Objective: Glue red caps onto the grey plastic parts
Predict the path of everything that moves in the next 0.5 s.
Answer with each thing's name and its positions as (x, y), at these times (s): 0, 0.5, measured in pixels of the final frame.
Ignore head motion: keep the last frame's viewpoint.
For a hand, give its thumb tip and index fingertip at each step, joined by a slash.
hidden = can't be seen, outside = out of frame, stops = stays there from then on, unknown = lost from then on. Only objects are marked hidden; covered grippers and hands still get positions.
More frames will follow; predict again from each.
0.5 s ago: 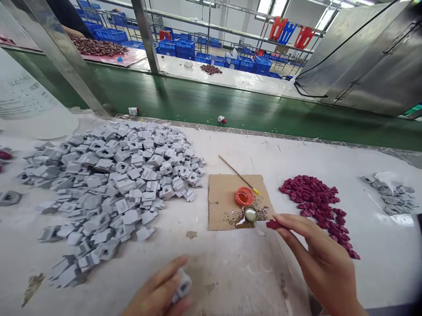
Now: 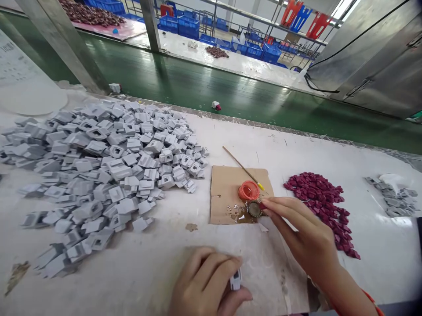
dark red cap: (262, 206) (243, 272)
right hand: (274, 216)/(264, 208) (259, 288)/(245, 276)

